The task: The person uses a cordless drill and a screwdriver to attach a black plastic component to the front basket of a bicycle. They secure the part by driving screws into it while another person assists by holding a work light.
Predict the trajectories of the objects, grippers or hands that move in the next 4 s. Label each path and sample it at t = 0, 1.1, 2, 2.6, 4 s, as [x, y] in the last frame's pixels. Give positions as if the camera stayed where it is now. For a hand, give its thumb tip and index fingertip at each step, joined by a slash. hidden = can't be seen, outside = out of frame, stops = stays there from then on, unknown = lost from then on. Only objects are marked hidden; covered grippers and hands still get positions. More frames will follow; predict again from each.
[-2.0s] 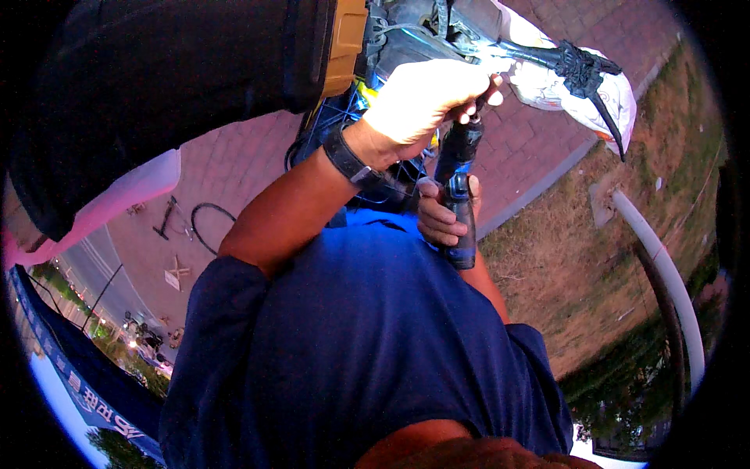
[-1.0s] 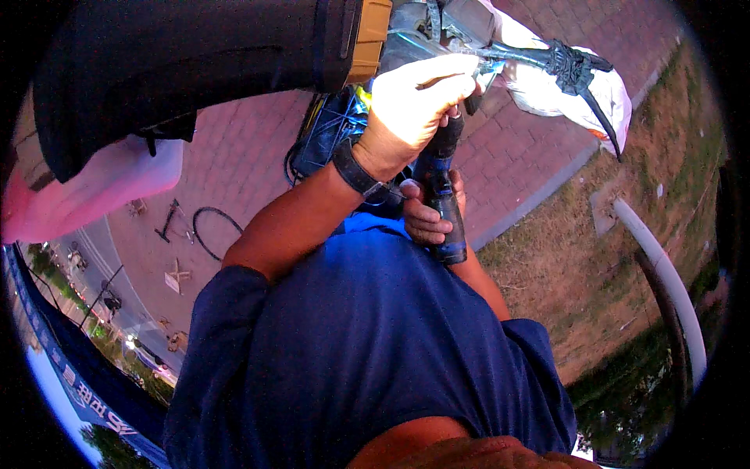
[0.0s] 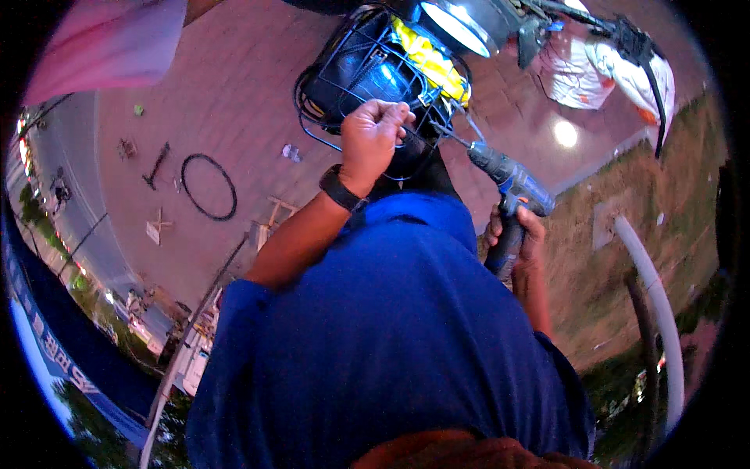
blue and black cordless drill: [512, 184] [462, 138] [450, 136] stops
green and yellow screwdriver: hidden [373, 99] [373, 99] [399, 137] [554, 123]
black plastic panel with white sticker: [531, 41] hidden hidden hidden [428, 16]
left hand: [403, 106]/[404, 115] [280, 143]/[270, 120] [342, 146]/[337, 125] [335, 124]/[331, 104] [422, 14]/outside
right hand: [525, 207]/[500, 207] [455, 138]/[453, 139] [374, 134]/[375, 123] [390, 150]/[395, 143] [557, 169]/[571, 149]

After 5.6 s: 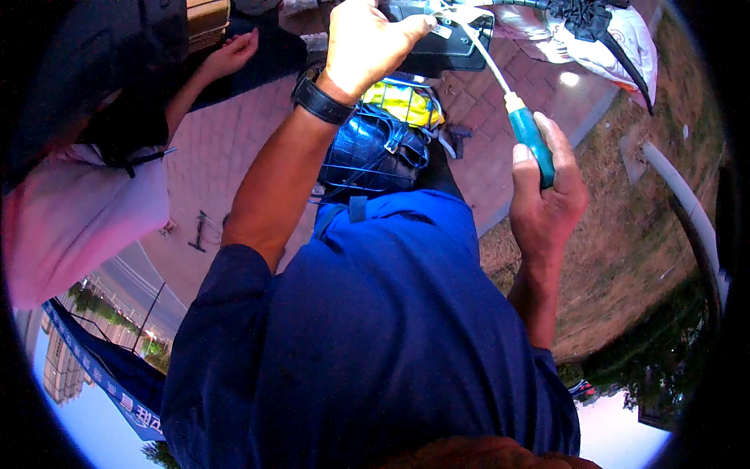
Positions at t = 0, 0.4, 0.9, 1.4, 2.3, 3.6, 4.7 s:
green and yellow screwdriver: [516, 107] [515, 105] [514, 102] [500, 99] [503, 91] [512, 91] [503, 85]
black plastic panel with white sticker: [437, 38] [436, 38] [428, 38] [423, 36] [433, 42] [435, 37] [455, 38]
left hand: [427, 19]/[411, 5] [428, 17]/[410, 4] [432, 11]/outside [425, 4]/outside [433, 33]/[431, 14] [427, 7]/outside [451, 19]/outside
right hand: [526, 149]/[542, 116] [524, 150]/[538, 119] [524, 150]/[533, 109] [505, 143]/[518, 98] [514, 135]/[515, 85] [515, 116]/[528, 81] [507, 108]/[504, 90]

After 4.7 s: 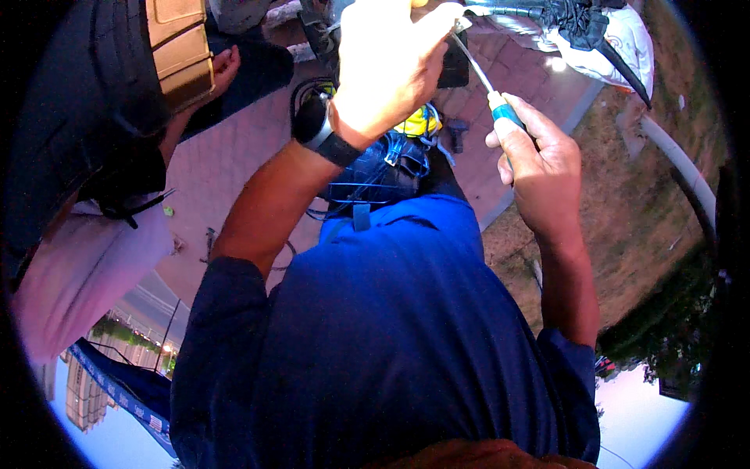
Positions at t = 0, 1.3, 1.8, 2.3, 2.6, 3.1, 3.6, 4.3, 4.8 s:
green and yellow screwdriver: [498, 103] [492, 103] [492, 99] [504, 98] [506, 95] [498, 118] [475, 115] [474, 107] [469, 122]
black plastic panel with white sticker: [446, 61] [449, 65] [448, 63] [441, 66] [442, 64] [433, 65] [411, 58] [413, 53] [420, 39]
left hand: [440, 38]/[467, 4] [445, 24]/[402, 10] [436, 17]/[398, 9] [442, 25]/[417, 16] [431, 20]/[411, 15] [435, 45]/[413, 31] [408, 8]/[382, 3] [397, 42]/[375, 26] [386, 17]/outside
right hand: [503, 126]/[499, 103] [492, 127]/[493, 103] [491, 124]/[497, 97] [509, 116]/[510, 90] [512, 115]/[511, 88] [504, 141]/[506, 111] [475, 143]/[479, 115] [470, 130]/[480, 101] [461, 146]/[472, 117]

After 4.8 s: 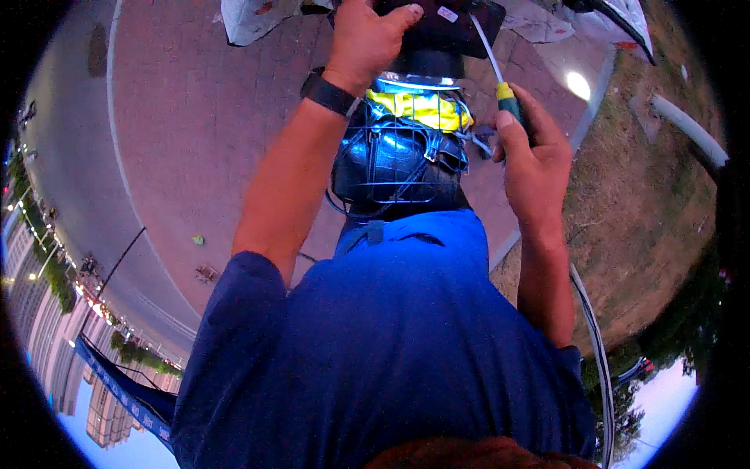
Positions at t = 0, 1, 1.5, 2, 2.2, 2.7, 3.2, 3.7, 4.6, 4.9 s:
green and yellow screwdriver: [505, 94] [495, 92] [493, 96] [494, 93] [494, 90] [494, 89] [488, 88] [485, 85] [480, 86] [480, 89]
black plastic panel with white sticker: [448, 26] [465, 36] [463, 37] [462, 37] [462, 37] [461, 37] [464, 39] [465, 36] [461, 30] [462, 30]
left hand: [415, 7]/outside [457, 8]/outside outside outside outside outside [462, 10]/outside stops
right hand: [503, 115]/[507, 90] [493, 114]/[497, 91] [489, 118]/[496, 96] [490, 115]/[501, 93] [486, 114]/[506, 82] [486, 109]/[502, 86] [479, 105]/[498, 86] [475, 102]/[496, 81] [485, 102]/[474, 86] [470, 103]/[487, 87]

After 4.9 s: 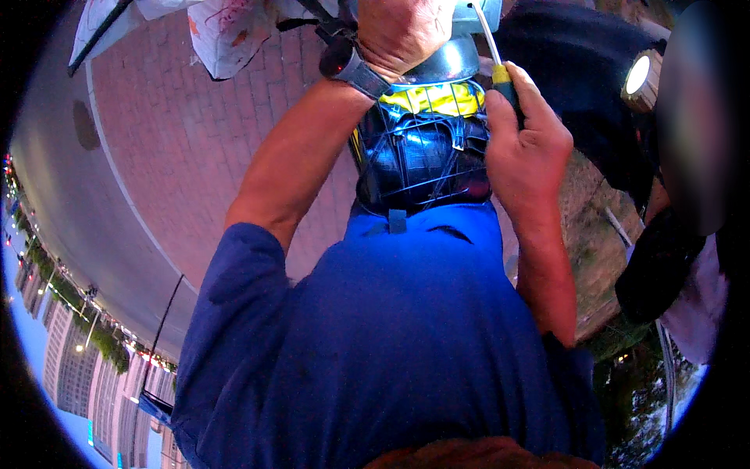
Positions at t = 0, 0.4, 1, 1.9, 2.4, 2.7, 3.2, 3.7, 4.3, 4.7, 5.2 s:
right hand: [496, 93]/[506, 70] [506, 87]/[496, 75] [500, 84]/[491, 70] [497, 88]/[508, 72] [525, 73]/[493, 64] [503, 90]/[513, 66] [502, 91]/[513, 67] [521, 82]/[493, 71] [525, 73]/[494, 67] [509, 88]/[498, 82] [498, 84]/[511, 63]

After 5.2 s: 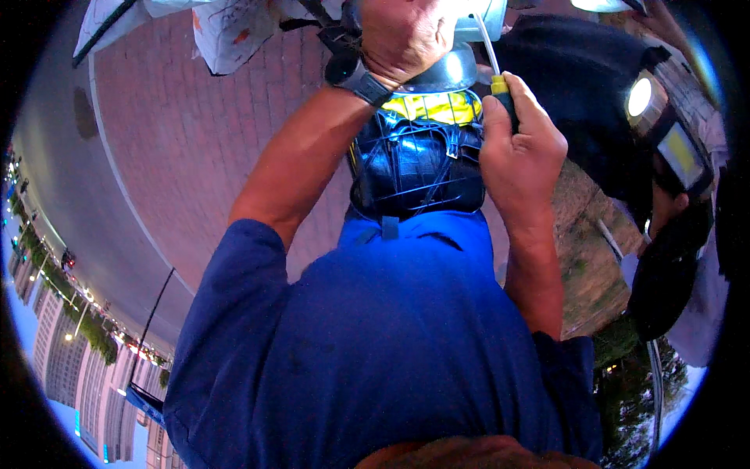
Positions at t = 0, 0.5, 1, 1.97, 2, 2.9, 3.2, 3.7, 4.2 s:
green and yellow screwdriver: [499, 86] [500, 82] [498, 83] [499, 79] [498, 83] [497, 71] [493, 70] stops
black plastic panel with white sticker: [470, 20] [467, 19] [468, 22] [468, 17] [469, 19] [460, 30] [456, 32] [469, 32] [465, 29]
left hand: [458, 4]/outside [446, 2]/outside outside outside outside outside outside outside outside
right hand: [493, 98]/[508, 78] [493, 97]/[505, 84] [501, 91]/[488, 77] [491, 90]/[498, 76] [490, 91]/[496, 77] [490, 77]/[494, 71] [486, 76]/[491, 71] [481, 84]/[489, 82] [480, 81]/[487, 78]

